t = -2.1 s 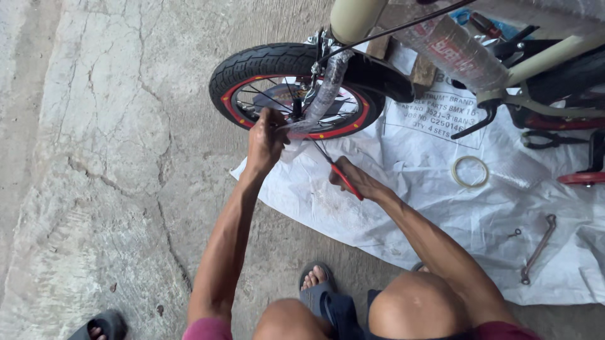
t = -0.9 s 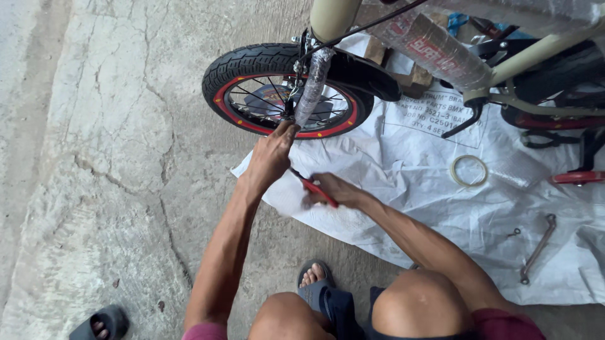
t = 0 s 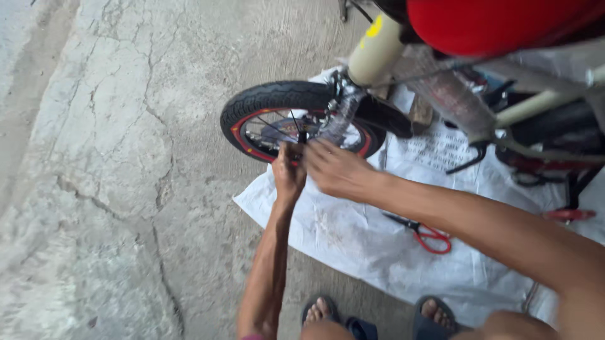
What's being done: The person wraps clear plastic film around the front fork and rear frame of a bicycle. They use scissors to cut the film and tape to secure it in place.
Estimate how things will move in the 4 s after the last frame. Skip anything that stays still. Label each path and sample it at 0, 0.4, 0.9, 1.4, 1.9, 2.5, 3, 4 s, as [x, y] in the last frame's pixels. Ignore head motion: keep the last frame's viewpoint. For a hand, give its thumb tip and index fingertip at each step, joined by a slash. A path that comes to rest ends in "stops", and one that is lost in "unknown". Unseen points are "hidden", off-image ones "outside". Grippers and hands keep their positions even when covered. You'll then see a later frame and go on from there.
roll of clear tape: [471, 208] [471, 208] [471, 208] [471, 208] [462, 202] [433, 187] [347, 186] [319, 177]
left hand: [302, 152]/[295, 146] [308, 160]/[289, 150] [317, 168]/[310, 169] [322, 153]/[313, 140] [321, 160]/[311, 146] [337, 163]/[324, 151] [345, 173]/[342, 166] [325, 162]/[327, 164]
right hand: [324, 176]/[313, 159] [316, 155]/[315, 152] [307, 163]/[299, 150] [428, 279]/[418, 269] [451, 211]/[449, 194] [442, 191]/[436, 173] [364, 170]/[358, 166] [334, 175]/[334, 170]

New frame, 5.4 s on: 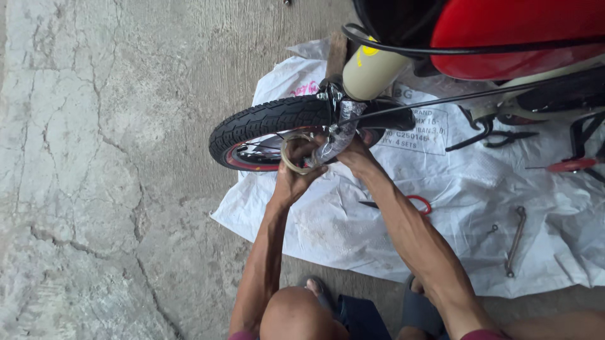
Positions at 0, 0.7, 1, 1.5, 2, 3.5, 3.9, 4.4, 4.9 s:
roll of clear tape: [300, 153] [307, 145] [311, 141] [358, 164] [333, 219] [310, 203] [375, 173] [365, 137] [360, 123]
left hand: [323, 168]/[317, 147] [326, 163]/[312, 138] [326, 162]/[314, 141] [321, 164]/[312, 148] [316, 162]/[315, 150] [290, 207]/[309, 181] [335, 161]/[325, 148] [327, 128]/[323, 124] [319, 135]/[310, 145]
right hand: [323, 139]/[323, 140] [333, 142]/[330, 137] [335, 138]/[342, 133] [370, 149]/[369, 150] [348, 206]/[341, 210] [325, 191]/[328, 171] [369, 181]/[375, 171] [360, 140]/[373, 133] [355, 130]/[367, 126]

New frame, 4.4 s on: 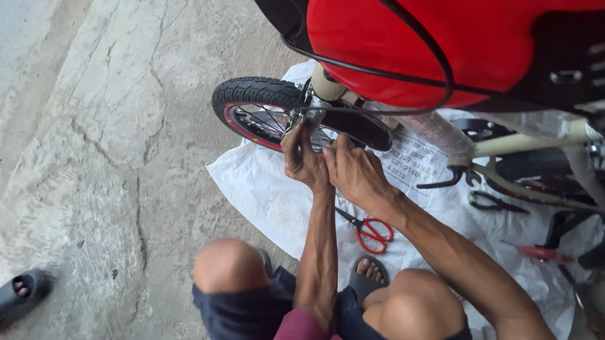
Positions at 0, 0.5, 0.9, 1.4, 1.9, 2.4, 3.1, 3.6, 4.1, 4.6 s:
roll of clear tape: [326, 149] [330, 138] [332, 138] hidden hidden hidden [271, 150] [244, 133] [327, 161] [325, 148]
left hand: [305, 130]/[301, 126] [301, 135]/[290, 141] [303, 136]/[296, 126] [316, 133]/[299, 118] [289, 134]/[288, 120] [293, 133]/[294, 125] [255, 157]/[249, 158] [315, 164]/[294, 148] [301, 157]/[314, 151] [341, 163]/[342, 155]
right hand: [325, 151]/[341, 149] [327, 141]/[339, 141] [327, 141]/[340, 141] [322, 137]/[317, 128] [317, 128]/[313, 124] [319, 122]/[317, 118] [305, 155]/[307, 146] [241, 155]/[217, 150] [354, 184]/[344, 183] [312, 138]/[321, 131]

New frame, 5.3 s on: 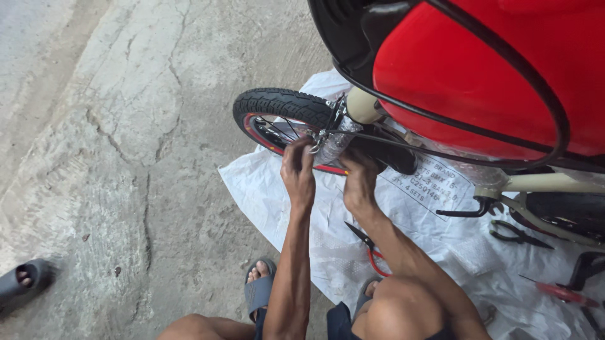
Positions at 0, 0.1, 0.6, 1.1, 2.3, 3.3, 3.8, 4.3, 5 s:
roll of clear tape: [330, 151] [328, 149] [316, 136] [310, 154] hidden [466, 336] stops
strip of clear bubble film: hidden hidden hidden hidden hidden [351, 261] [391, 240] outside [507, 251]
left hand: [314, 152]/[313, 144] [314, 151]/[313, 140] [319, 140]/[312, 125] [319, 180]/[310, 179] [321, 162]/[319, 144] [323, 177]/[304, 161] [375, 207]/[374, 198] [504, 256]/[501, 257] [484, 228]/[482, 217]
right hand: [342, 157]/[340, 158] [344, 153]/[347, 162] [347, 136]/[348, 139] [318, 186]/[300, 162] [362, 200]/[357, 189] [353, 280]/[353, 257] [420, 276]/[432, 272] outside [531, 240]/[533, 221]

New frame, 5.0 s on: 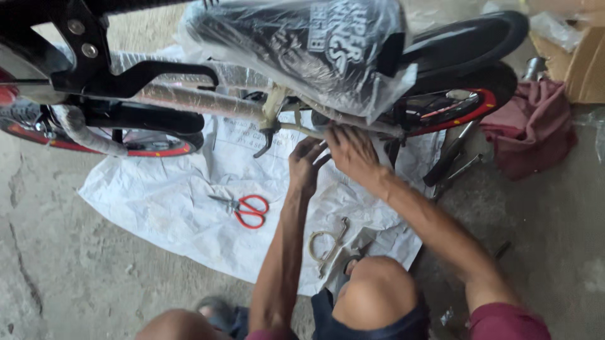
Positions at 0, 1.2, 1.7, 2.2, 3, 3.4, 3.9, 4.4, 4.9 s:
strip of clear bubble film: [333, 161] [320, 156] [319, 156] [328, 148] [340, 137] [334, 149] [333, 147] [337, 144] [378, 137]
left hand: [317, 148]/[317, 139] [296, 141]/[299, 120] [297, 135]/[303, 118] [304, 138]/[308, 131] [312, 138]/[306, 136] [315, 132]/[312, 129] [319, 129]/[322, 122] [325, 130]/[338, 125] [327, 135]/[337, 128]
right hand: [336, 143]/[329, 126] [337, 134]/[337, 125] [338, 126]/[338, 118] [330, 162]/[328, 147] [367, 123]/[349, 112] [341, 135]/[353, 117] [350, 140]/[348, 138] [358, 146]/[355, 139] [390, 178]/[407, 165]

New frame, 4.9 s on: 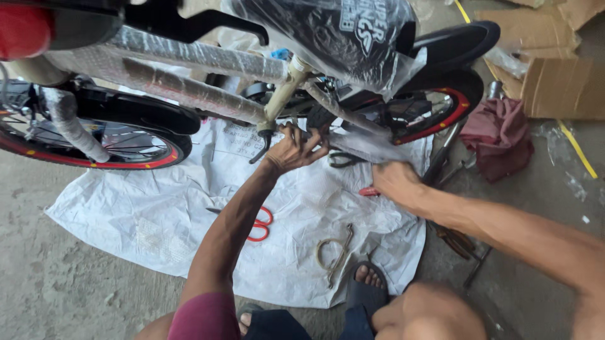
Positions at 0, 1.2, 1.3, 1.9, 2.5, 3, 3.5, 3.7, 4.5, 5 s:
red-handled scissors: [256, 223] [256, 223] [256, 223] [249, 210] [431, 180] [383, 160] [379, 163] [414, 182] [464, 208] [464, 208]
strip of clear bubble film: [359, 147] [328, 149] [330, 153] [345, 163] [349, 157] [337, 154] [338, 146] [340, 147] [324, 144] [320, 146]
left hand: [312, 145]/[322, 137] [316, 157]/[313, 143] [333, 154]/[316, 157] [341, 154]/[341, 158] [351, 162]/[346, 162] [358, 170]/[337, 171] [360, 173]/[342, 150] [357, 178]/[339, 155] [332, 153]/[331, 151] [322, 144]/[329, 145]
right hand: [372, 187]/[386, 173] [345, 176]/[344, 164] [346, 183]/[342, 170] [258, 237]/[247, 226] [428, 200]/[440, 175] [376, 181]/[391, 137] [374, 182]/[392, 164] [408, 189]/[421, 177] [344, 145]/[341, 136] [343, 178]/[339, 165]

